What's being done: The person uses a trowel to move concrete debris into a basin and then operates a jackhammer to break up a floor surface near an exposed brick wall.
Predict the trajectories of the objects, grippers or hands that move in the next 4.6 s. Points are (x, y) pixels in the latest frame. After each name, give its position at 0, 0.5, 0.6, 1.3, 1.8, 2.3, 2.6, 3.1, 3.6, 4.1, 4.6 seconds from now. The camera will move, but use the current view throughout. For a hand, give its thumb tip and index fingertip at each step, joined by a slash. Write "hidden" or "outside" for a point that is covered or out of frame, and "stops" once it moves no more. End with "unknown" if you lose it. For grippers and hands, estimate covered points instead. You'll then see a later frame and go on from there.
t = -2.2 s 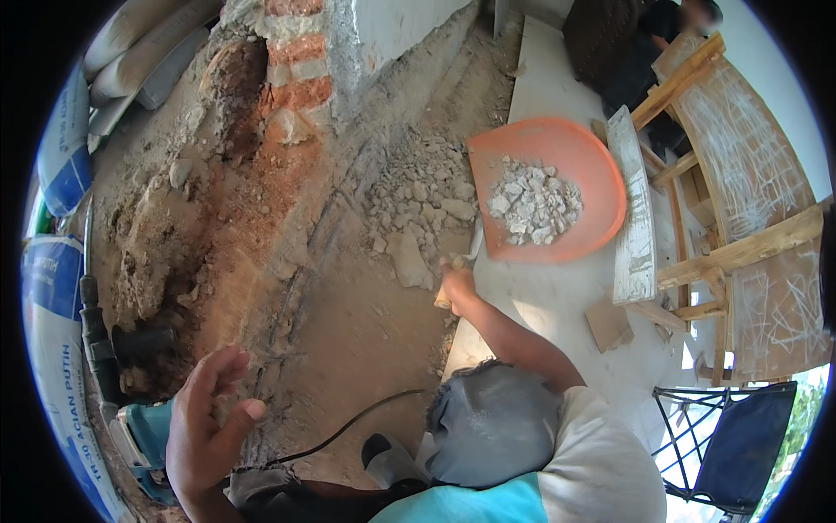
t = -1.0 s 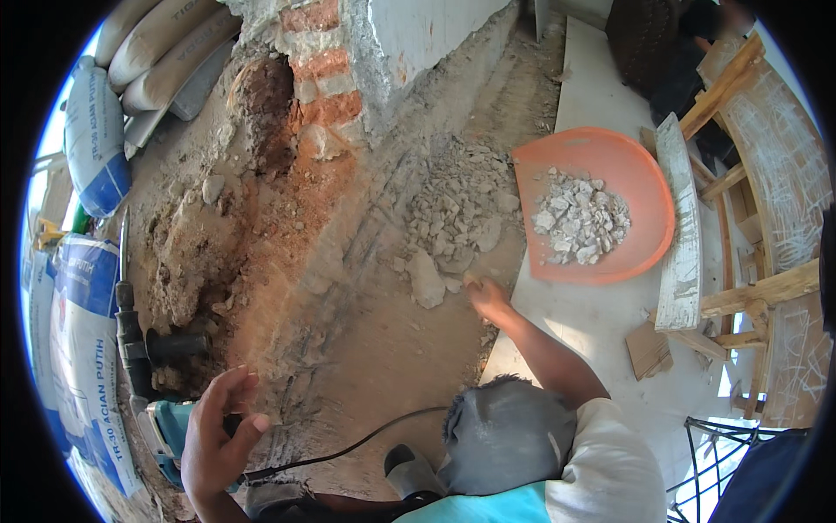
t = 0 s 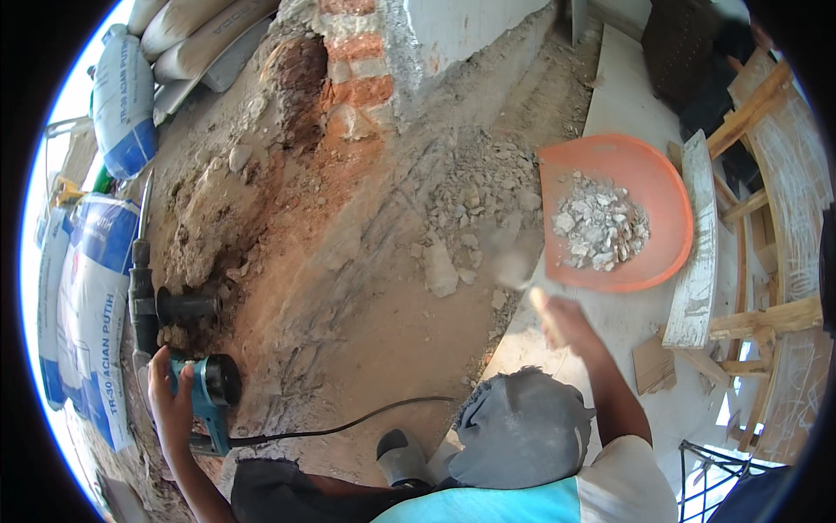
wooden-handled metal trowel: (519, 277) (465, 293) (461, 280) (574, 245) (494, 313) (481, 258) (507, 249) (535, 279) (610, 262) (667, 236) (679, 255)
orange plastic scoop basin: (614, 213) (614, 213) (614, 213) (614, 213) (614, 213) (614, 213) (614, 213) (614, 213) (614, 213) (617, 214) (630, 229)
left hand: (185, 367)/(165, 347) (203, 349)/(185, 333) (201, 346)/(183, 332) (192, 341)/(181, 331) (192, 343)/(181, 334) (194, 339)/(183, 331) (193, 339)/(184, 332) (191, 339)/(181, 332) (188, 340)/(178, 331) stops
right hand: (545, 299)/(541, 310) (476, 309)/(484, 325) (473, 299)/(483, 305) (580, 269)/(571, 279) (509, 328)/(513, 342) (488, 275)/(493, 284) (519, 269)/(518, 282) (547, 296)/(537, 311) (583, 301)/(590, 312) (646, 258)/(658, 260) (655, 275)/(666, 279)

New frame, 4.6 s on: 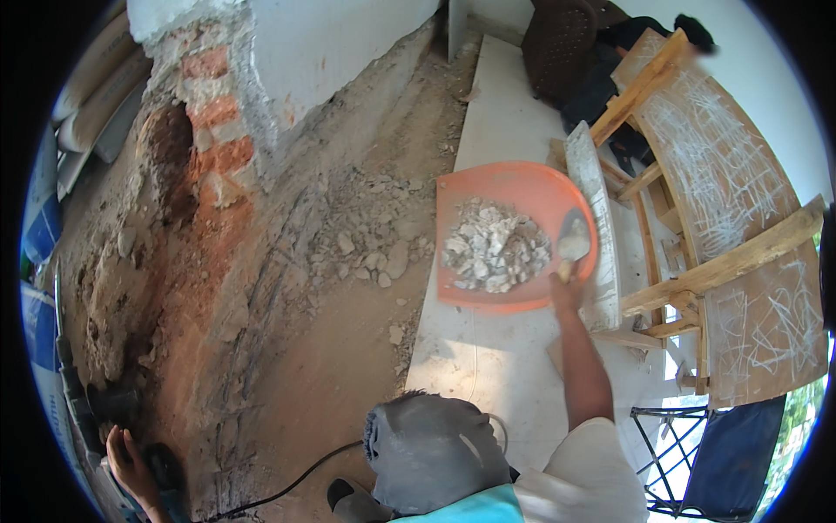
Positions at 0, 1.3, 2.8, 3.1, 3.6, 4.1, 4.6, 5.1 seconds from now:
wooden-handled metal trowel: (572, 248) (433, 264) (421, 283) (393, 283) (409, 292) (418, 333) (405, 299) (421, 320)
right hand: (549, 273)/(563, 273) (411, 286)/(424, 294) (389, 289)/(404, 288) (368, 300)/(381, 297) (373, 309)/(385, 307) (382, 348)/(393, 349) (409, 333)/(415, 333) (453, 326)/(439, 314)

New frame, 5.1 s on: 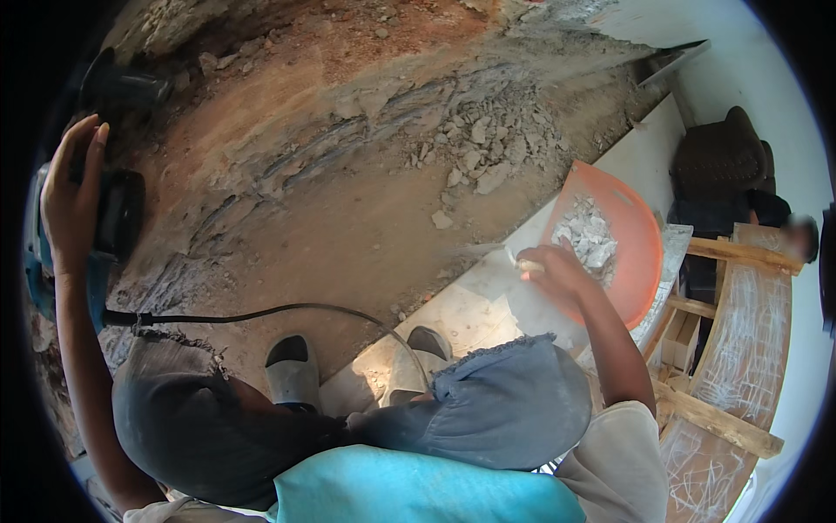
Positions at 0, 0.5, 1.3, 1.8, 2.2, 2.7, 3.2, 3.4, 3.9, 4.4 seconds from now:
wooden-handled metal trowel: (504, 251) (500, 234) (513, 229) (509, 229) (481, 251) (475, 259) (466, 263) (441, 289) (387, 267) (485, 192)
right hand: (527, 279)/(522, 259) (536, 251)/(519, 237) (547, 253)/(529, 237) (542, 252)/(527, 237) (517, 266)/(494, 258) (512, 271)/(491, 265) (503, 285)/(482, 275) (481, 303)/(465, 291) (415, 294)/(411, 280) (488, 223)/(491, 219)

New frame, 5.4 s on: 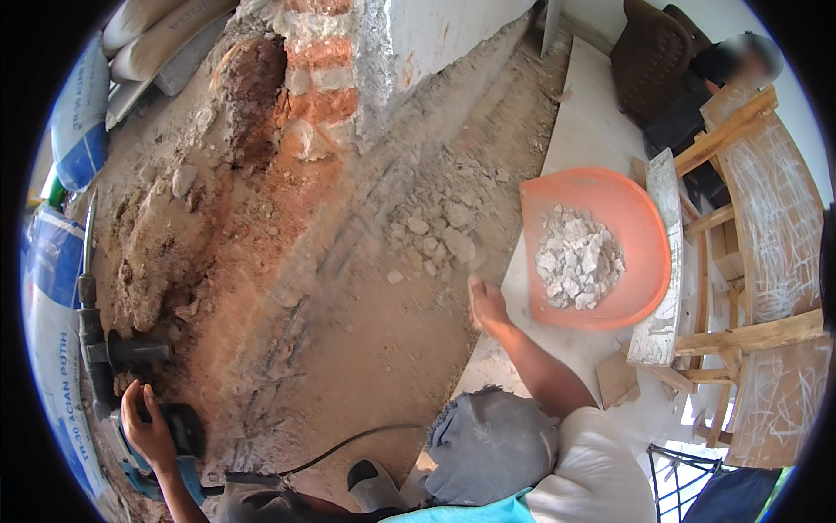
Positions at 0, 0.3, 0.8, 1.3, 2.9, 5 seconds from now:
wooden-handled metal trowel: (473, 268) (471, 249) (499, 262) (547, 274) (532, 274) (483, 171)
right hand: (474, 276)/(472, 295) (473, 255)/(468, 267) (512, 281)/(501, 291) (558, 293)/(547, 302) (546, 300)/(532, 310) (491, 205)/(500, 191)

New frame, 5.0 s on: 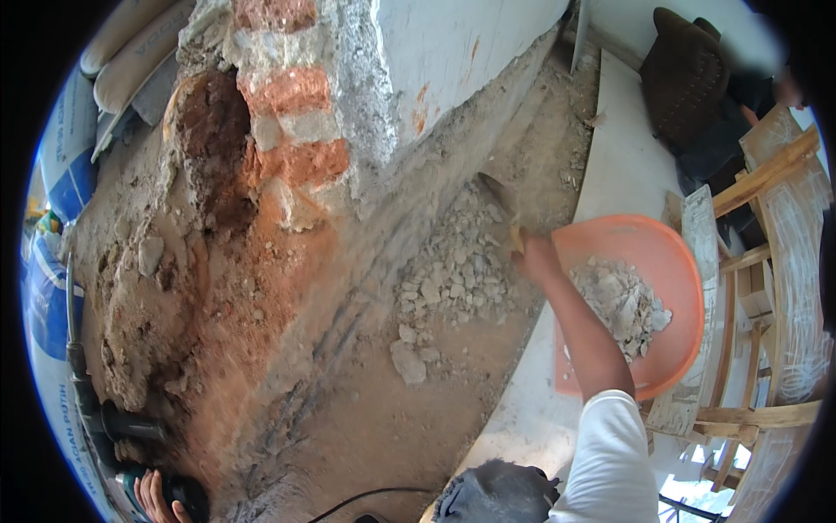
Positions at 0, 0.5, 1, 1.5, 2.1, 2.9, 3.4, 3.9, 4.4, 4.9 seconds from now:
wooden-handled metal trowel: (506, 213) (496, 295) (470, 339) (474, 331) (583, 316) (463, 333) (482, 336) (579, 325) (473, 378) (429, 358)
left hand: (177, 501)/(158, 473) (171, 492)/(151, 466) (171, 489)/(150, 466) (169, 484)/(148, 460) stops
right hand: (513, 254)/(524, 237) (503, 342)/(515, 316) (469, 352)/(465, 354) (478, 353)/(473, 347) (589, 343)/(578, 348) (458, 351)/(455, 348) (488, 362)/(481, 357) (584, 356)/(572, 353) (467, 409)/(469, 399) (443, 375)/(439, 368)

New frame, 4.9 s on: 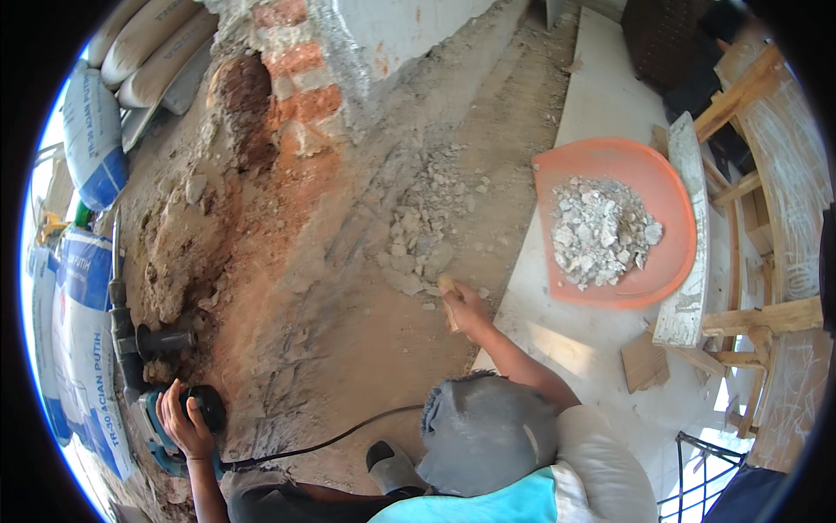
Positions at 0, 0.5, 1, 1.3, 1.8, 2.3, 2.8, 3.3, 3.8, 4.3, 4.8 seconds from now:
wooden-handled metal trowel: (432, 275) (525, 249) (542, 227) (527, 199) (495, 185) (467, 219) (473, 183) (504, 250) (455, 279) (450, 290) (534, 255)
right hand: (445, 288)/(443, 285) (538, 284)/(531, 280) (539, 259)/(552, 244) (509, 230)/(526, 223) (484, 224)/(499, 210) (480, 254)/(485, 227) (477, 225)/(486, 201) (504, 288)/(509, 277) (456, 289)/(458, 293) (455, 301)/(453, 301) (548, 279)/(538, 282)

